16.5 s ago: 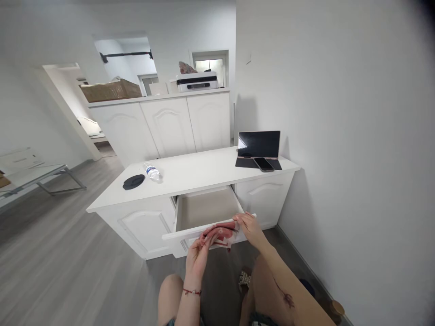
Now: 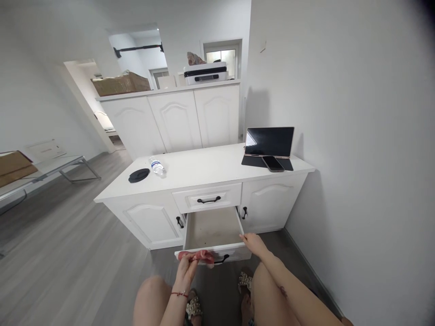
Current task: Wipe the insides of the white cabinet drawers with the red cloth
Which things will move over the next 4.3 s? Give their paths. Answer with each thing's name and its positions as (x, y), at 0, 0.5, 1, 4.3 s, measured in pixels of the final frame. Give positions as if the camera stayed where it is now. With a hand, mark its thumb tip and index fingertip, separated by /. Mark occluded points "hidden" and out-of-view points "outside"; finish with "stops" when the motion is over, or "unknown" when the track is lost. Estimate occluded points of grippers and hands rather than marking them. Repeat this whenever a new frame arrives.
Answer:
white drawer with black handle: (208, 198) (208, 198) (208, 198) (211, 224)
right hand: (240, 234)/(244, 243) (240, 234)/(243, 243) (239, 233)/(239, 236) (214, 241)/(211, 241)

